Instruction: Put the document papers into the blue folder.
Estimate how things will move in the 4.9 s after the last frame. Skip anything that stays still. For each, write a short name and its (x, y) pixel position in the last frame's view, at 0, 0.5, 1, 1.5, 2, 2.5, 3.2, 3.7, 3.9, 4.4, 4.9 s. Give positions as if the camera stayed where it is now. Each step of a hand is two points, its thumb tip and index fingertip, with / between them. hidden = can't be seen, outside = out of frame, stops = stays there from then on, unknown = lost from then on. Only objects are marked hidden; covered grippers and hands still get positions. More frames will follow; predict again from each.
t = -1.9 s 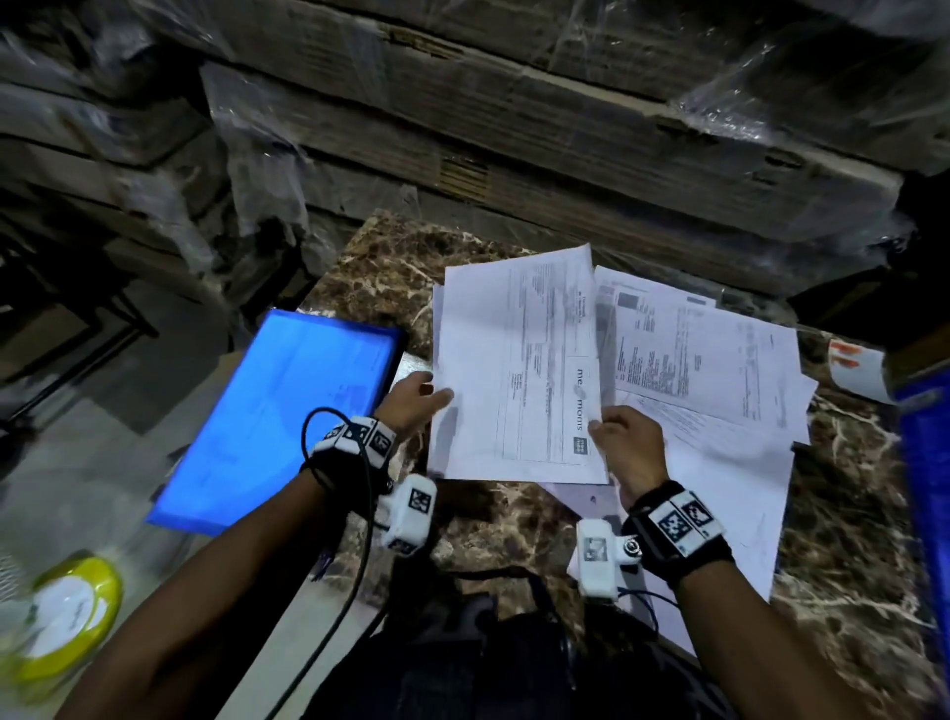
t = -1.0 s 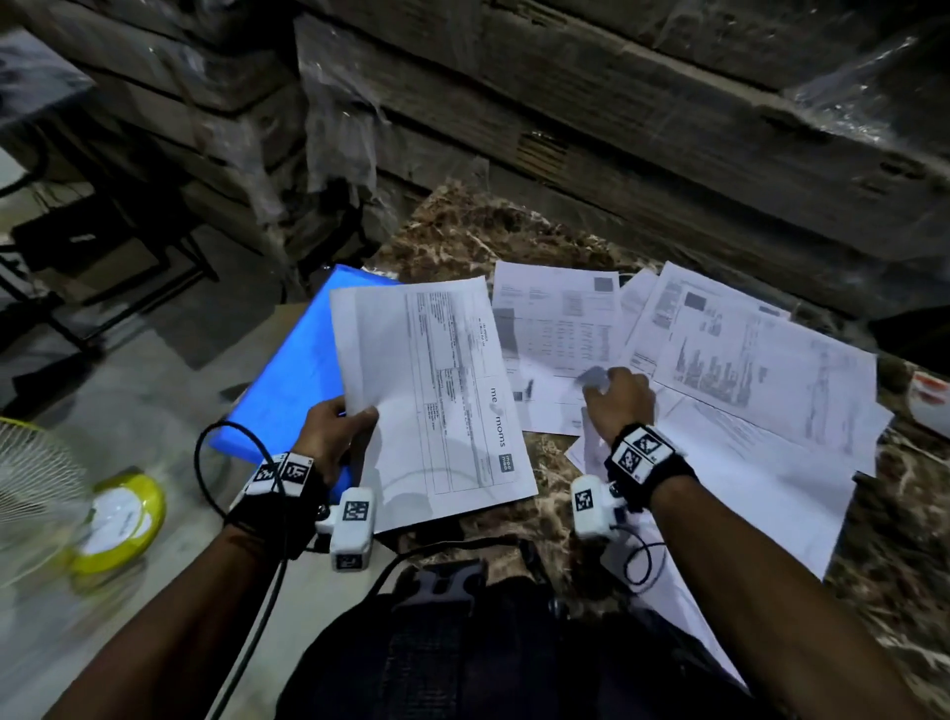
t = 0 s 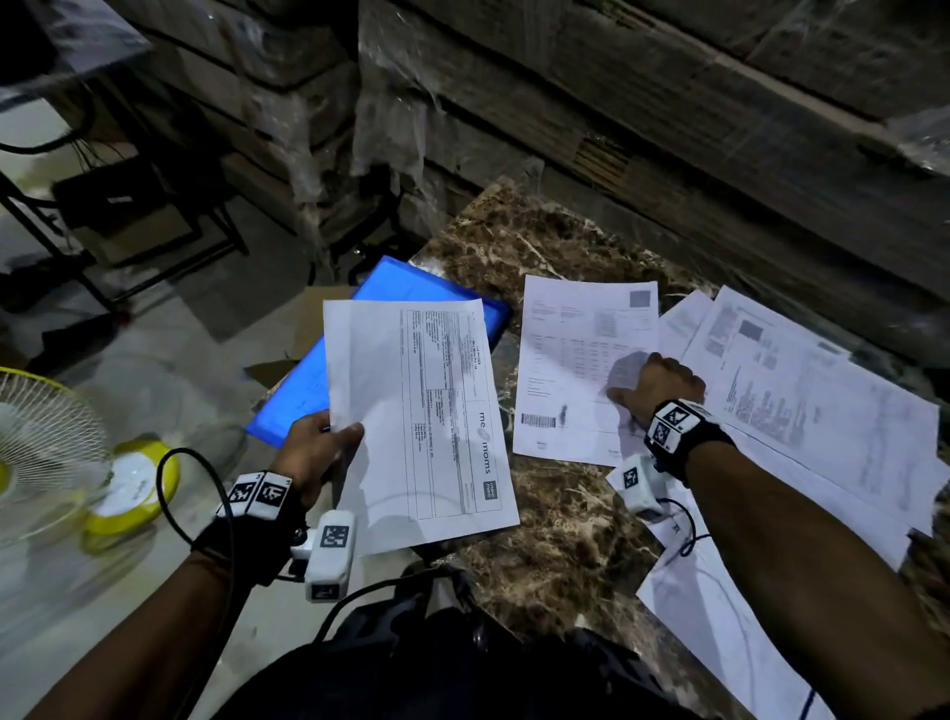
sheet with me n moms logo: (420, 420) (417, 416) (417, 412) (403, 408) (399, 401) (372, 331) (378, 321) (382, 313) (384, 310) (405, 385) (393, 327)
invoice sheet with QR code and barcode: (585, 368) (574, 374) (620, 349) (560, 363) (564, 346) (448, 419) (416, 394) (441, 383) (462, 392) (566, 420) (459, 411)
left hand: (359, 428)/(363, 421) (358, 424)/(361, 419) (355, 403)/(358, 408) (341, 396)/(348, 398) (330, 377)/(331, 395) (352, 376)/(348, 396) (355, 394)/(354, 391) (375, 381)/(376, 375) (376, 368)/(378, 371) (337, 379)/(355, 368) (378, 382)/(387, 386)
right hand: (608, 389)/(653, 363) (633, 369)/(648, 351) (684, 371)/(684, 382) (617, 395)/(610, 400) (611, 390)/(603, 387) (533, 438)/(527, 440) (475, 405)/(471, 404) (496, 399)/(502, 400) (534, 405)/(531, 407) (622, 451)/(616, 448) (522, 418)/(516, 414)

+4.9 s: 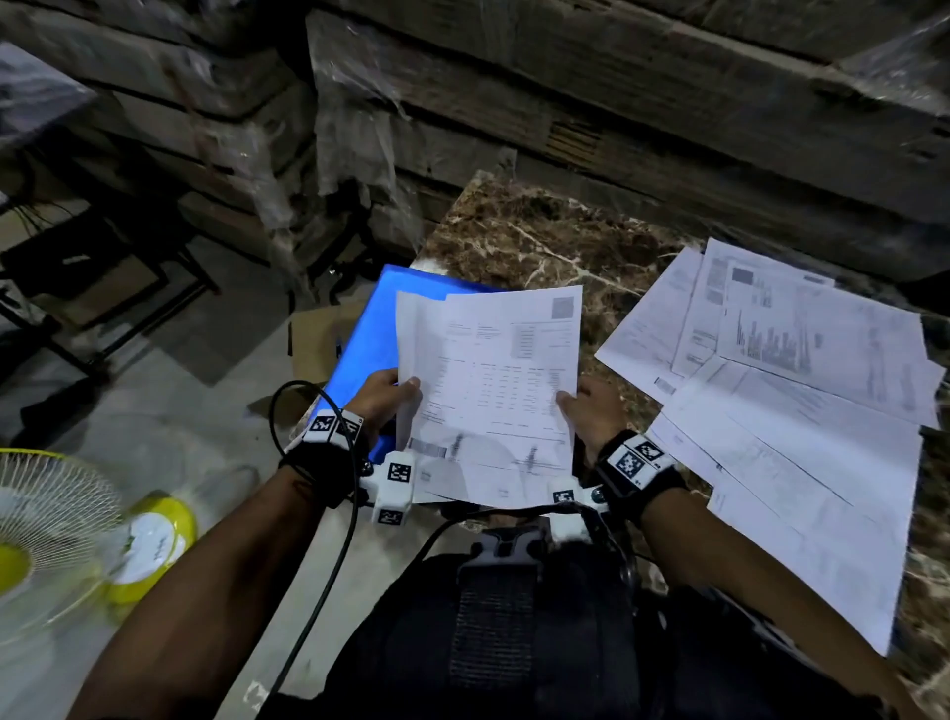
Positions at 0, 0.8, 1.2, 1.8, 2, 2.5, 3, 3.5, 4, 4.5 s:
invoice sheet with QR code and barcode: (497, 398) (477, 399) (528, 385) (655, 388) (660, 400) (657, 418) (624, 422) (584, 436) stops
invoice with QR code and dense text: (824, 338) (824, 338) (824, 338) (814, 338) (809, 339) (825, 337) (842, 367) (797, 495) (774, 486) (767, 485)
left hand: (413, 385)/(420, 388) (421, 386)/(426, 383) (474, 366)/(478, 362) (596, 367)/(602, 362) (602, 378)/(605, 374) (603, 396)/(603, 389) (572, 398)/(570, 395) (533, 409)/(533, 398) (534, 410)/(533, 403) (529, 413)/(532, 406)
right hand: (558, 393)/(550, 391) (532, 389)/(526, 382) (624, 393)/(627, 387) (875, 384)/(912, 423) (870, 383)/(934, 406) (891, 397)/(919, 405) (906, 462)/(913, 459) (775, 599)/(772, 608) (844, 536)/(885, 538) (836, 517)/(887, 511)

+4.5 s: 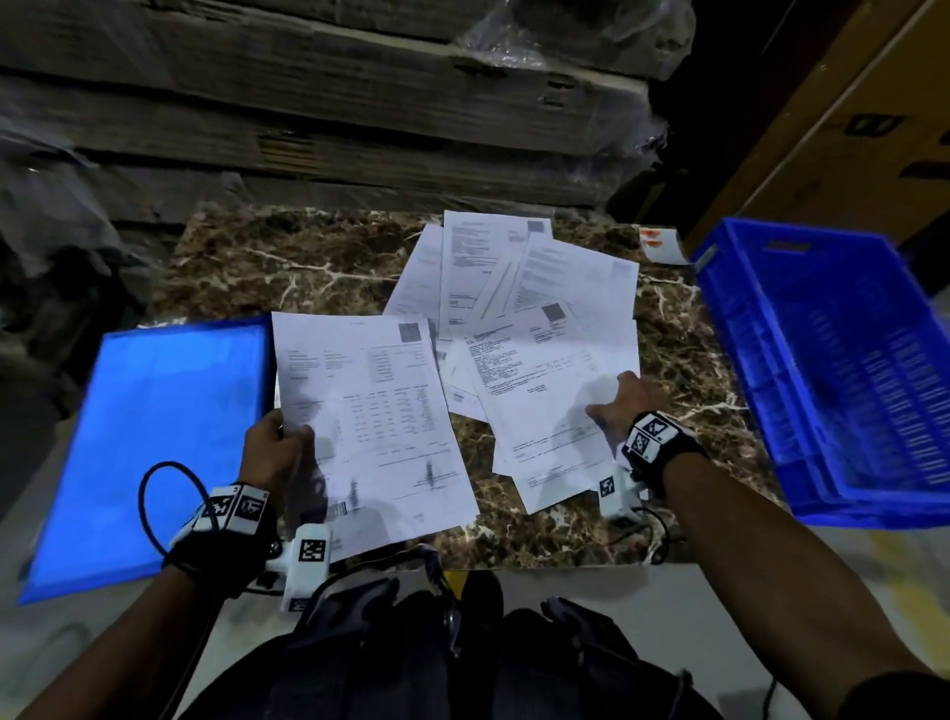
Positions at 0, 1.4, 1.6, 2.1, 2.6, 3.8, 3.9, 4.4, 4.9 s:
invoice with QR code and dense text: (543, 404) (377, 430) (375, 425) (354, 387) (350, 327) (383, 349) (387, 354) (383, 376) (414, 426)
left hand: (304, 431)/(308, 423) (322, 445)/(315, 427) (312, 444)/(304, 423) (280, 411)/(279, 378) (258, 372)/(243, 358) (279, 396)/(274, 389) (286, 401)/(278, 396) (290, 396)/(286, 375) (282, 446)/(246, 423)
right hand: (591, 408)/(623, 387) (448, 432)/(440, 428) (442, 433)/(433, 426) (431, 393)/(431, 371) (438, 361)/(432, 353) (454, 409)/(448, 398) (450, 412)/(453, 395) (459, 402)/(445, 395) (483, 438)/(489, 440)

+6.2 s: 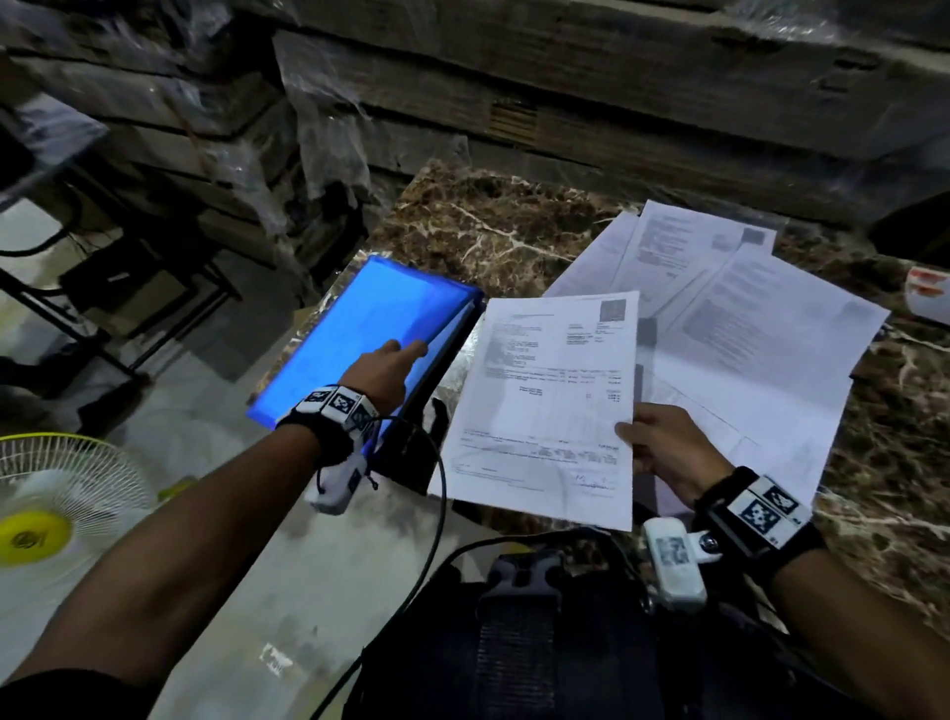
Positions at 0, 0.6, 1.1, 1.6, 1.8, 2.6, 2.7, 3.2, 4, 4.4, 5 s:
blue plastic folder: (374, 341) (365, 346) (356, 347) (354, 351) (347, 350) (344, 351) (344, 351) (350, 350) (349, 352) (349, 352) (385, 361)
invoice with QR code and dense text: (546, 408) (472, 423) (463, 384) (458, 394) (457, 394) (441, 405) (437, 405) (447, 406) (436, 405) (432, 399) (415, 385)
left hand: (392, 379)/(416, 354) (369, 382)/(380, 373) (362, 414)/(364, 408) (359, 448)/(358, 441) (344, 431)/(350, 433) (345, 446)/(349, 452) (346, 445)/(349, 453) (328, 476)/(329, 477) (330, 475)/(338, 467) (341, 446)/(343, 425) (300, 368)/(291, 354)
right hand: (620, 431)/(602, 421) (542, 429)/(525, 422) (533, 414)/(520, 413) (521, 422)/(505, 417) (516, 427)/(498, 417) (483, 433)/(472, 428) (473, 427)/(464, 422) (496, 431)/(486, 430) (454, 427)/(445, 422) (440, 416)/(429, 423) (422, 403)/(412, 407)

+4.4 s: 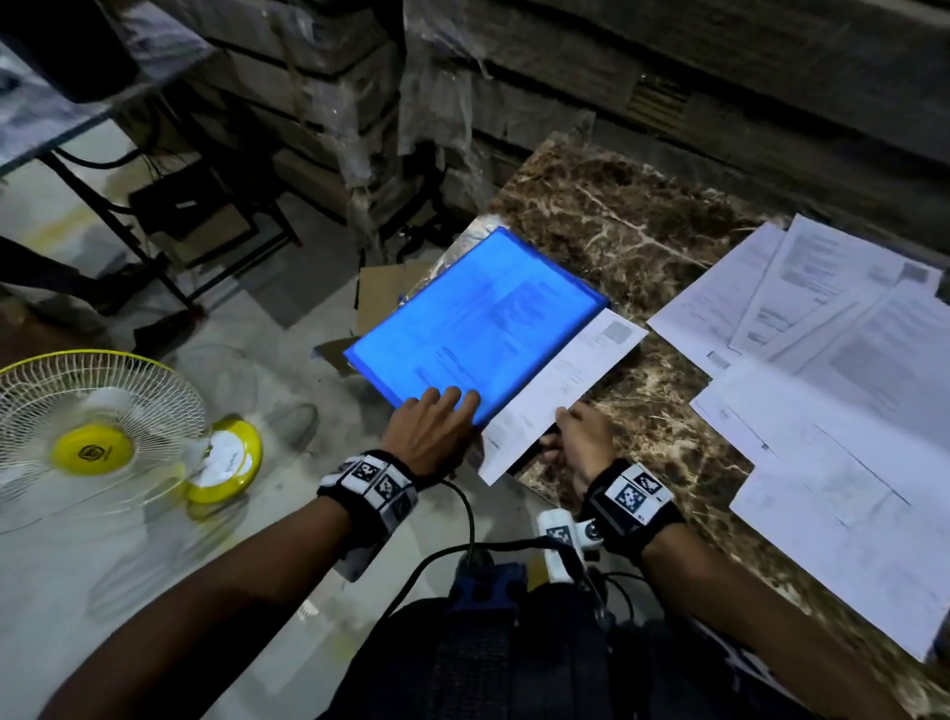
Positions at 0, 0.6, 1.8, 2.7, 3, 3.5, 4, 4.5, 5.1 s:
blue plastic folder: (478, 330) (494, 343) (488, 349) (456, 335) stops
invoice with QR code and dense text: (557, 393) (541, 376) (479, 331) stops
printed sheet with itemized list: (891, 393) (891, 393) (891, 393) (886, 391) (887, 398) (872, 397) (790, 382) (697, 375) (619, 373)
sheet with sideways printed table: (824, 463) (824, 463) (824, 463) (824, 463) (824, 463) (824, 463) (824, 463) (824, 463) (824, 401)
left hand: (465, 427)/(466, 406) (409, 335)/(398, 319) (446, 348)/(440, 329) (759, 412)/(757, 383) (760, 416)/(754, 387) (761, 422)/(743, 395) (776, 361)/(762, 364) (675, 367)/(677, 359) (600, 373)/(599, 370)
right hand: (559, 412)/(546, 416) (538, 394)/(533, 397) (566, 392)/(559, 385) (926, 453)/outside (943, 467)/outside outside (914, 471)/(912, 456) (869, 459)/(867, 454) (859, 445)/(910, 452)

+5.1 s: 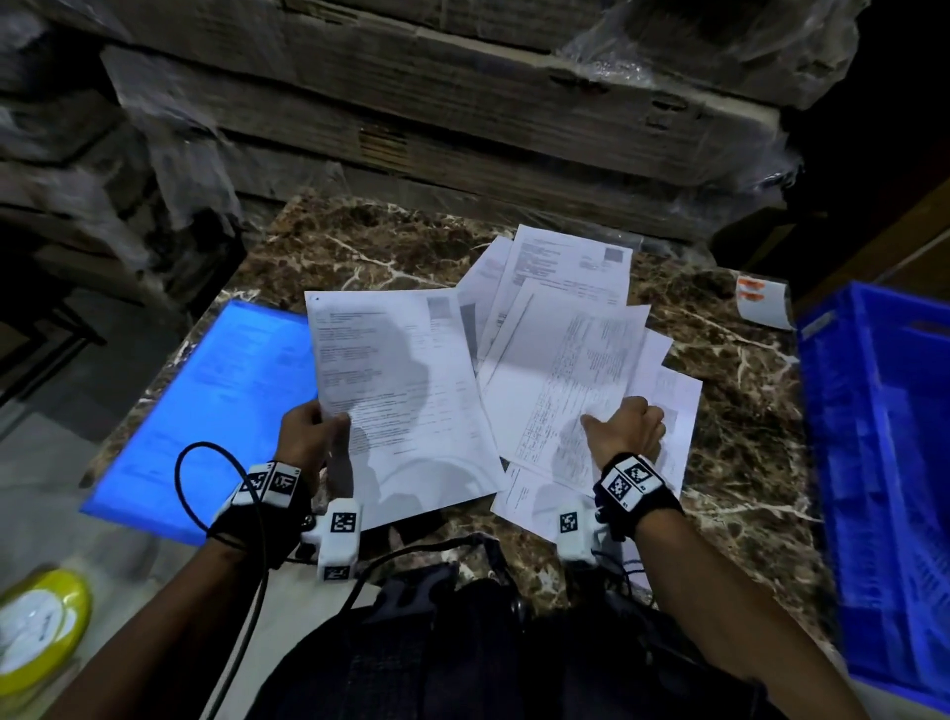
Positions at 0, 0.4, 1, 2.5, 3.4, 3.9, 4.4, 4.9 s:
printed sheet with itemized list: (404, 404) (386, 404) (329, 418) hidden hidden hidden hidden hidden
sheet with sideways printed table: (561, 383) (556, 378) (492, 398) (336, 414) (402, 409) (385, 416) (351, 426) hidden
invoice with QR code and ruled rows: (564, 272) (564, 272) (564, 272) (564, 272) (560, 302) (557, 303) (457, 355) (345, 429)
left hand: (345, 419)/(347, 415) (322, 422)/(326, 414) (294, 416)/(299, 418) (261, 401)/(233, 410) (324, 403)/(331, 402) (307, 414)/(310, 415) (279, 419)/(288, 416) (272, 413)/(265, 422)
right hand: (589, 415)/(628, 408) (612, 398)/(608, 404) (548, 425)/(541, 425) (426, 442)/(429, 442) (574, 351)/(633, 347) (605, 353)/(606, 359) (507, 421)/(504, 428) (404, 488)/(407, 479)

